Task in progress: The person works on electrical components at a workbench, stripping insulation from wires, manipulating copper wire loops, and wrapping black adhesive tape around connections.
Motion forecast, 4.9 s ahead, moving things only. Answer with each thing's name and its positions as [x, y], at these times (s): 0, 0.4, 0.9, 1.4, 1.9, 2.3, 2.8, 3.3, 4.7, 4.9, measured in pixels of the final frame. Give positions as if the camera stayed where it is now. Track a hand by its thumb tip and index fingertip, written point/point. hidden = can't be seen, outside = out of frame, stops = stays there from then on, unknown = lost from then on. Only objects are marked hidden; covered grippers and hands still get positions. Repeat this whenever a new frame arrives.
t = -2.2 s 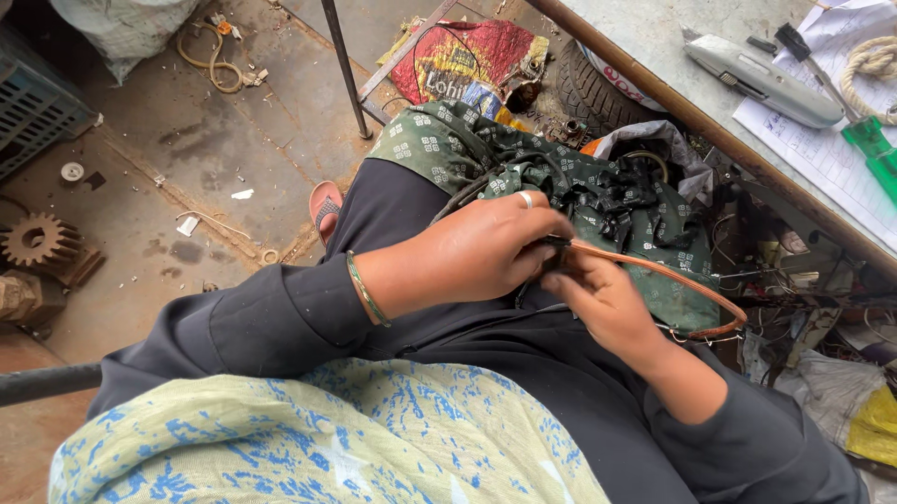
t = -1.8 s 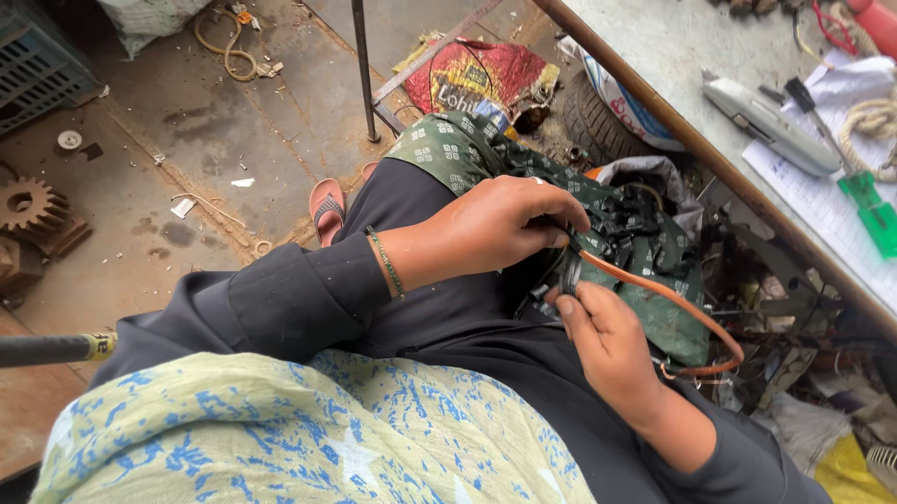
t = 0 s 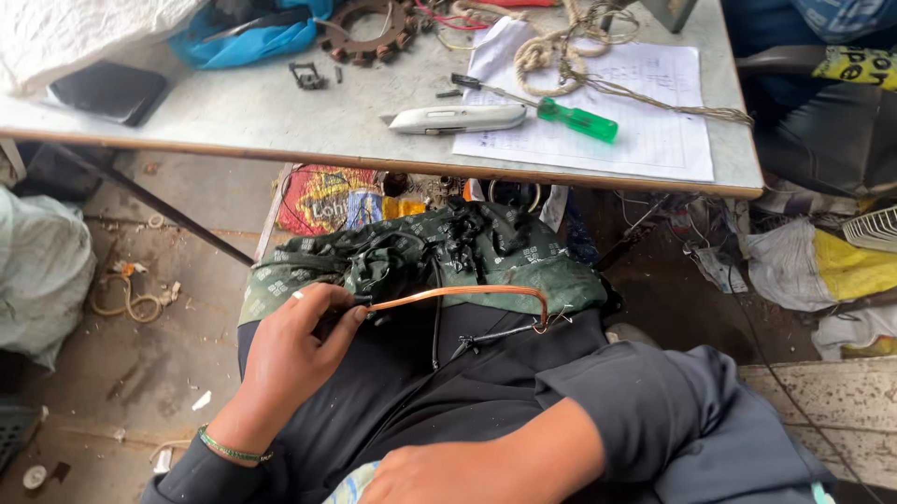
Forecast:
copper wire loop partly wrapped in black tape: [399, 301] [375, 325] [379, 316] [373, 322] [392, 331] [379, 313] [385, 325] [400, 315] [391, 297] [380, 301]
left hand: [361, 314]/[348, 304] [348, 334]/[335, 325] [337, 328]/[328, 316] [337, 333]/[329, 329] [356, 355]/[354, 316] [333, 318]/[340, 288] [354, 337]/[356, 321] [352, 321]/[343, 315] [337, 321]/[333, 299] [329, 324]/[331, 300]
right hand: outside [539, 289]/[513, 290] [501, 388]/[486, 348] [382, 355]/[381, 263] [380, 327]/[375, 324] [379, 359]/[373, 351] [411, 293]/[401, 287] [409, 378]/[384, 317] [383, 331]/[373, 328] [398, 350]/[387, 343]

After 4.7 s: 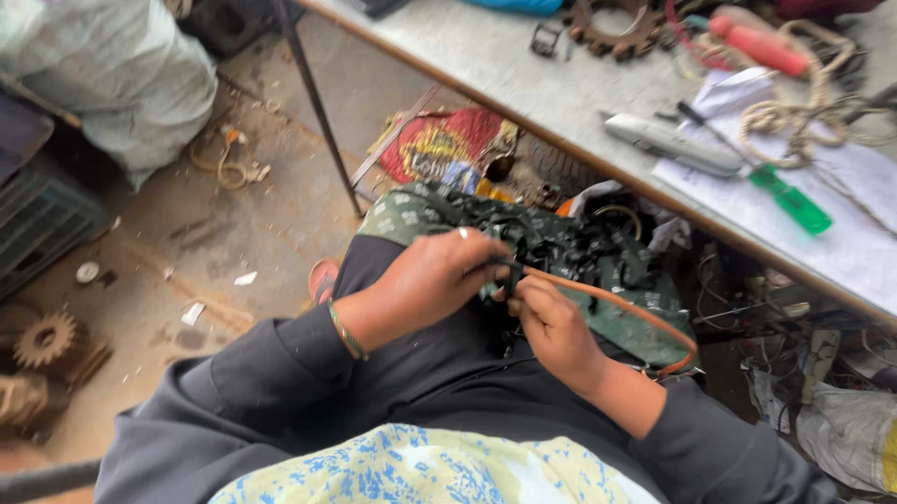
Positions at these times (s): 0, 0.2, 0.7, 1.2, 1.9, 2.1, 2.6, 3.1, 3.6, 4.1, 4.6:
copper wire loop partly wrapped in black tape: [549, 279] [542, 278] [534, 298] [521, 305] [544, 298] [536, 307] [525, 291] [529, 285] [521, 276] [534, 267] [531, 278]
left hand: [502, 277]/[507, 256] [495, 276]/[509, 256] [510, 289]/[506, 279] [500, 276]/[490, 284] [503, 279]/[515, 268] [511, 294]/[516, 286] [496, 283]/[479, 273] [498, 286]/[510, 274] [488, 268]/[481, 255] [495, 273]/[497, 268] [500, 284]/[499, 280]
right hand: [516, 305]/[505, 298] [529, 329]/[518, 318] [552, 349]/[541, 335] [517, 321]/[531, 253] [506, 343]/[502, 340] [558, 335]/[549, 329] [588, 298]/[595, 271] [565, 292]/[559, 281] [625, 323]/[617, 292] [655, 271]/[630, 272] [707, 268]/[613, 254]

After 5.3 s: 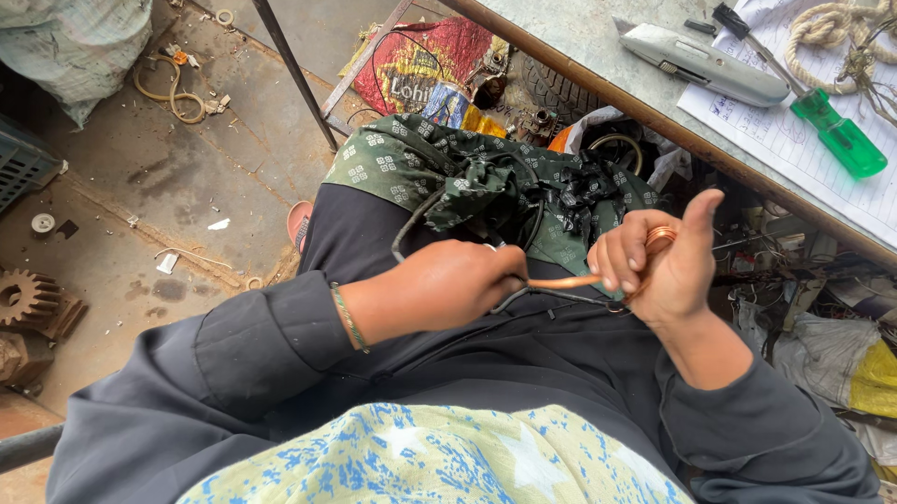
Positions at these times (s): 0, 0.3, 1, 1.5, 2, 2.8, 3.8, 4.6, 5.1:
copper wire loop partly wrapped in black tape: [549, 283] [542, 258] [533, 270] [526, 275] [527, 279] [499, 270] [493, 258] [492, 250] [495, 250]
left hand: [520, 287]/[518, 277] [496, 254]/[500, 248] [489, 269]/[492, 258] [488, 273]/[490, 264] [488, 284]/[489, 266] [597, 389]/[598, 352] [604, 346]/[616, 333] [609, 337]/[613, 324] [607, 327]/[618, 319]
right hand: [734, 205]/[654, 279] [772, 217]/[654, 206] [691, 271]/[692, 264] [681, 255]/[681, 266] [677, 260]/[676, 273] [644, 279]/[654, 269] [642, 329]/[636, 319] [643, 322]/[694, 277] [644, 319]/[693, 265]

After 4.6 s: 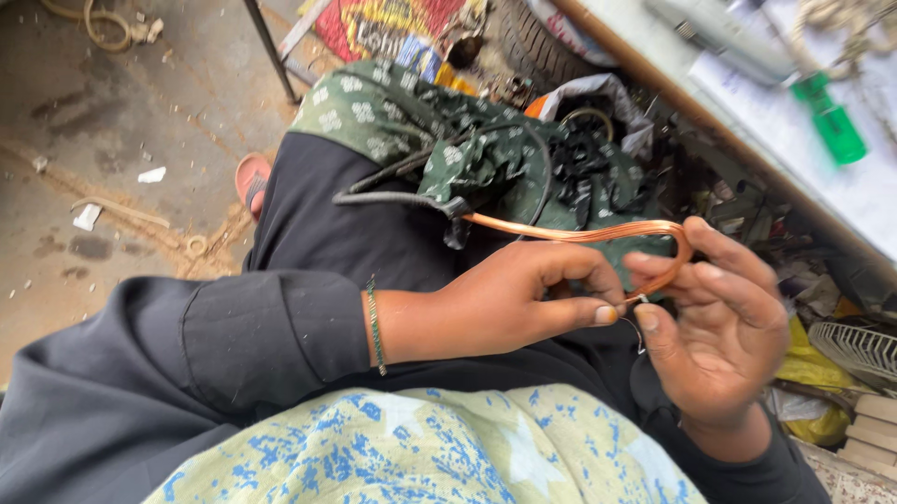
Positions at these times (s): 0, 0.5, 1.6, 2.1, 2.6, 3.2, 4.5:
copper wire loop partly wrapped in black tape: [493, 223] [496, 223] [503, 213] [492, 214] [494, 217] [498, 221] [599, 265]
left hand: [610, 320]/[613, 308] [608, 310]/[617, 303] [600, 301]/[604, 286] [588, 272]/[594, 272] [585, 266]/[601, 267] [589, 270]/[596, 282] [570, 287]/[605, 243]
right hand: [643, 307]/[707, 264] [642, 304]/[705, 252] [660, 287]/[711, 232] [620, 307]/[695, 217] [633, 299]/[676, 219] [635, 298]/[676, 222] [684, 286]/[694, 225]

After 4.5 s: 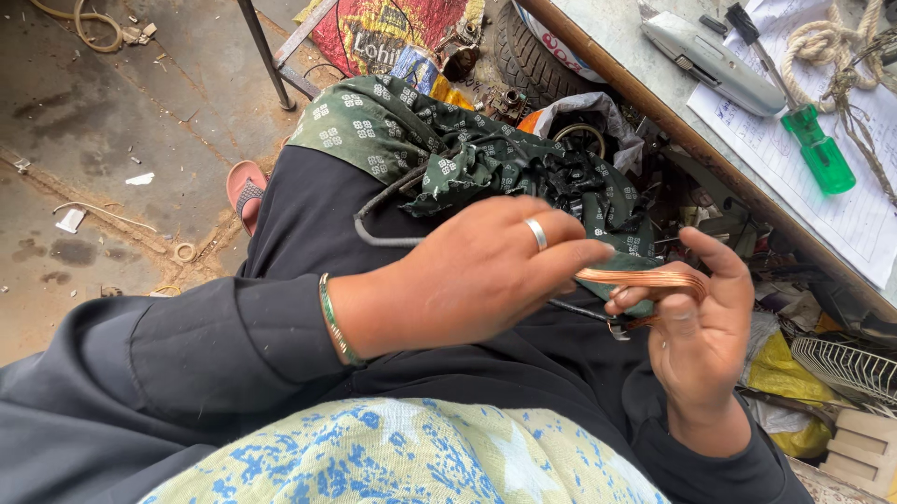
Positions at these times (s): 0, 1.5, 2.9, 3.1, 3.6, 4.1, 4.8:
copper wire loop partly wrapped in black tape: [591, 276] [570, 268] [785, 177] outside [838, 216] outside outside
left hand: [563, 298]/[599, 256] [548, 266]/[551, 256] [541, 230]/[566, 195] [561, 243]/[608, 201] [537, 282]/[577, 256] [570, 307]/[638, 269] [572, 306]/[643, 236]
right hand: [674, 298]/[684, 239] [691, 268]/[663, 260] outside/[882, 216] outside [830, 223]/[838, 223] outside/[889, 225] outside/[817, 230]

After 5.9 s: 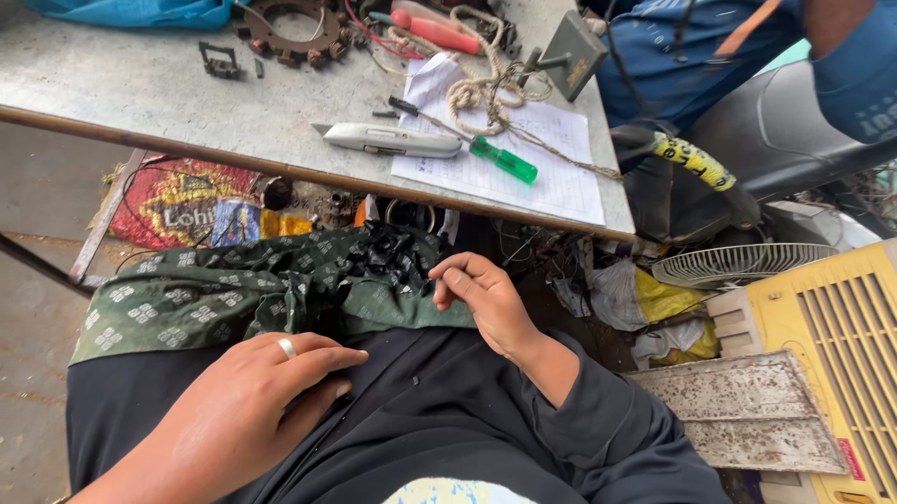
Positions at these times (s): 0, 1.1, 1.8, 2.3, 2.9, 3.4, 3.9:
left hand: [341, 394]/[360, 356] [338, 418]/[351, 403] [337, 420]/[348, 407] [342, 404]/[352, 396] [347, 392]/[359, 380] stops
right hand: [451, 273]/[435, 277] [392, 392]/[379, 384] [388, 383]/[374, 373] stops

